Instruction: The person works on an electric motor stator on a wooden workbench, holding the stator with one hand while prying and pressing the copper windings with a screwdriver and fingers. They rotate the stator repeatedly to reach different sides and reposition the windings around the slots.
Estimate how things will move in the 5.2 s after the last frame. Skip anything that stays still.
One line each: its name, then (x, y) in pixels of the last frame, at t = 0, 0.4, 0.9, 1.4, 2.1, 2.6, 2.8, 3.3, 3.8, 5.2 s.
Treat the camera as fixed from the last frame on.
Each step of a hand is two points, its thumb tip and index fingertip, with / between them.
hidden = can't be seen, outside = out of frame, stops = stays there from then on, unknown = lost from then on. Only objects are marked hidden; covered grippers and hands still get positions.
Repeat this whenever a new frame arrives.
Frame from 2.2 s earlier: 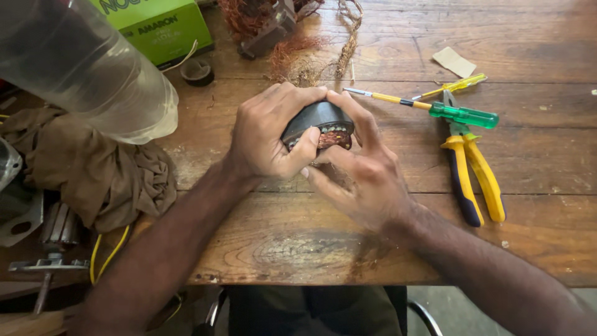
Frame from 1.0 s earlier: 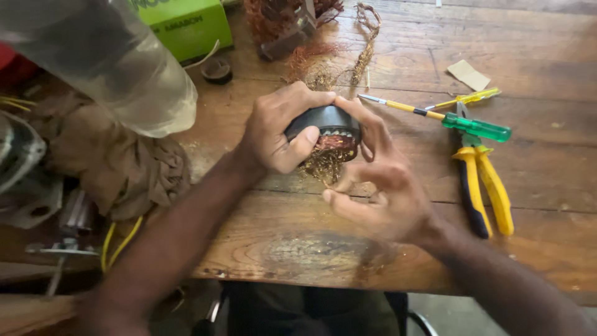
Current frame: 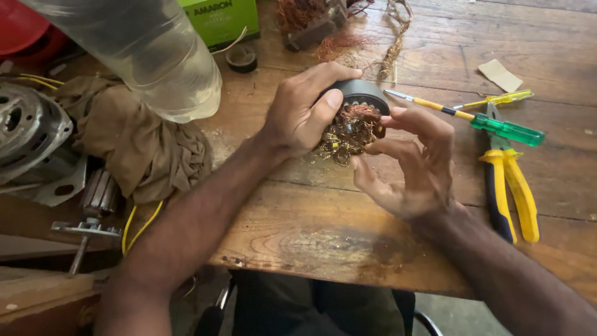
grey motor stator with copper windings: (354, 110) (354, 111) (355, 115) (355, 121) (363, 129) (365, 121) (363, 124) (363, 123) (366, 123) (361, 122)
left hand: (335, 95)/(351, 73) (335, 96)/(352, 74) (340, 104)/(356, 76) (335, 102)/(356, 80) (345, 122)/(370, 87) (339, 111)/(360, 83) (339, 109)/(362, 82) (345, 117)/(364, 84) (345, 115)/(364, 82) (332, 109)/(351, 82)
right hand: (356, 160)/(371, 145) (363, 158)/(374, 146) (372, 159)/(379, 158) (344, 197)/(354, 194) (348, 168)/(362, 173) (364, 148)/(370, 153) (358, 156)/(358, 146) (350, 156)/(360, 166) (351, 148)/(360, 159) (355, 142)/(370, 156)

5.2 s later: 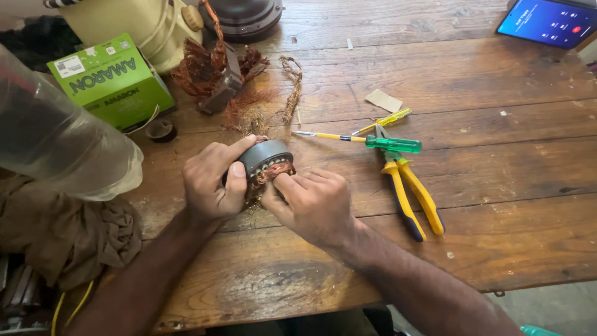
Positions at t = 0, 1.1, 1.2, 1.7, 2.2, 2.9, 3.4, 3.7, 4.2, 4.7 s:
right hand: (268, 184)/(283, 193) (266, 190)/(277, 189) (270, 186)/(283, 193) (267, 191)/(278, 188) (274, 186)/(287, 189) (269, 204)/(258, 187) (273, 207)/(260, 195) (273, 206)/(258, 186) (275, 201)/(272, 181) (272, 206)/(267, 189)

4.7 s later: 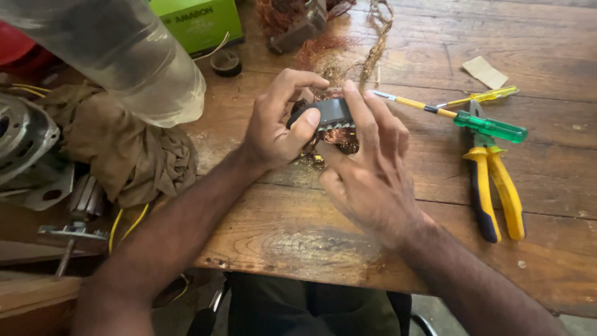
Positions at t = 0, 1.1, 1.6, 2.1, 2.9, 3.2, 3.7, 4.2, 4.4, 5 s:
grey motor stator with copper windings: (326, 122) (329, 120) (329, 120) (331, 120) (328, 121) (327, 120) (336, 121) (340, 121) (344, 114) (371, 109)
left hand: (316, 112)/(320, 83) (319, 112)/(324, 82) (324, 113)/(323, 77) (326, 112)/(325, 78) (318, 115)/(321, 84) (319, 117)/(323, 85) (319, 121)/(331, 84) (329, 155)/(346, 118) (346, 161)/(361, 136) (370, 151)/(374, 109)
right hand: (330, 168)/(328, 149) (331, 171)/(323, 142) (329, 166)/(325, 140) (330, 161)/(342, 137) (332, 162)/(329, 141) (336, 162)/(334, 141) (360, 138)/(345, 123) (388, 101)/(368, 77) (362, 111)/(365, 67) (407, 92)/(376, 66)

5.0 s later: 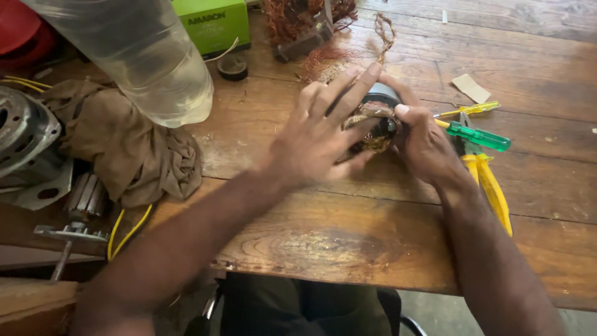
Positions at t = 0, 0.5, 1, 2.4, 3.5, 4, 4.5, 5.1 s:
left hand: (369, 157)/(373, 118) (375, 171)/(372, 142) (374, 156)/(368, 144) (366, 156)/(355, 151) (369, 153)/(356, 144) (365, 149)/(356, 145) (354, 148)/(347, 137) (351, 132)/(342, 133)
right hand: (406, 104)/(376, 79) (400, 113)/(368, 83) (396, 121)/(370, 90) (393, 120)/(366, 91) (393, 116)/(368, 86) (396, 117)/(373, 89) (396, 110)/(380, 78) (382, 128)/(383, 83)

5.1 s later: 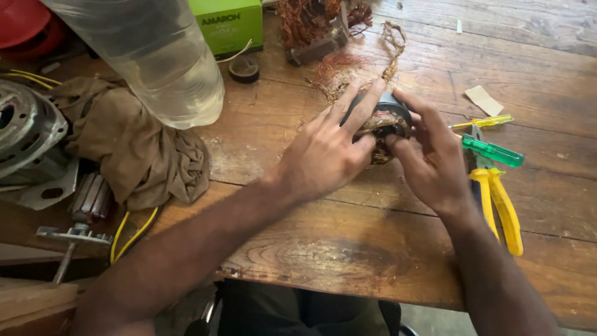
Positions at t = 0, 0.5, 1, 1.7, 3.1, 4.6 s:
grey motor stator with copper windings: (381, 126) (371, 127) (365, 130) (365, 129) (364, 129) (354, 130)
left hand: (361, 140)/(352, 141) (372, 133)/(354, 78) (372, 128)/(360, 107) (380, 126)/(354, 130) (377, 133)/(344, 126) (359, 110)/(365, 116)
right hand: (393, 138)/(397, 93) (396, 128)/(397, 91) (391, 132)/(397, 89) (382, 139)/(393, 127) (382, 131)/(395, 115) (383, 132)/(385, 129)

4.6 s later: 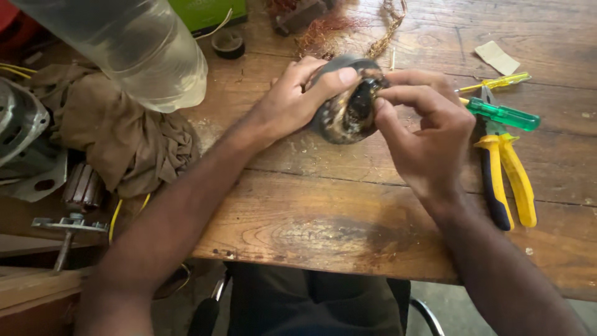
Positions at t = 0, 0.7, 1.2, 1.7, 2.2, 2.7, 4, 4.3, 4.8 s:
grey motor stator with copper windings: (348, 100) (343, 104) (350, 101) (344, 99) (345, 96) (361, 91) (396, 93) (393, 97) (391, 92)
left hand: (351, 77)/(361, 84) (350, 76)/(362, 86) (361, 69)/(369, 91) (351, 58)/(364, 82) (342, 54)/(344, 81) (326, 79)/(342, 69) (375, 138)/(390, 89) (352, 124)/(375, 100) (340, 115)/(359, 90)
right hand: (381, 100)/(382, 97) (372, 100)/(383, 87) (380, 84)/(376, 57) (380, 78)/(376, 58) (381, 79)/(378, 63) (415, 72)/(396, 60) (422, 67)/(406, 58) (391, 81)/(396, 62) (400, 68)/(402, 53)

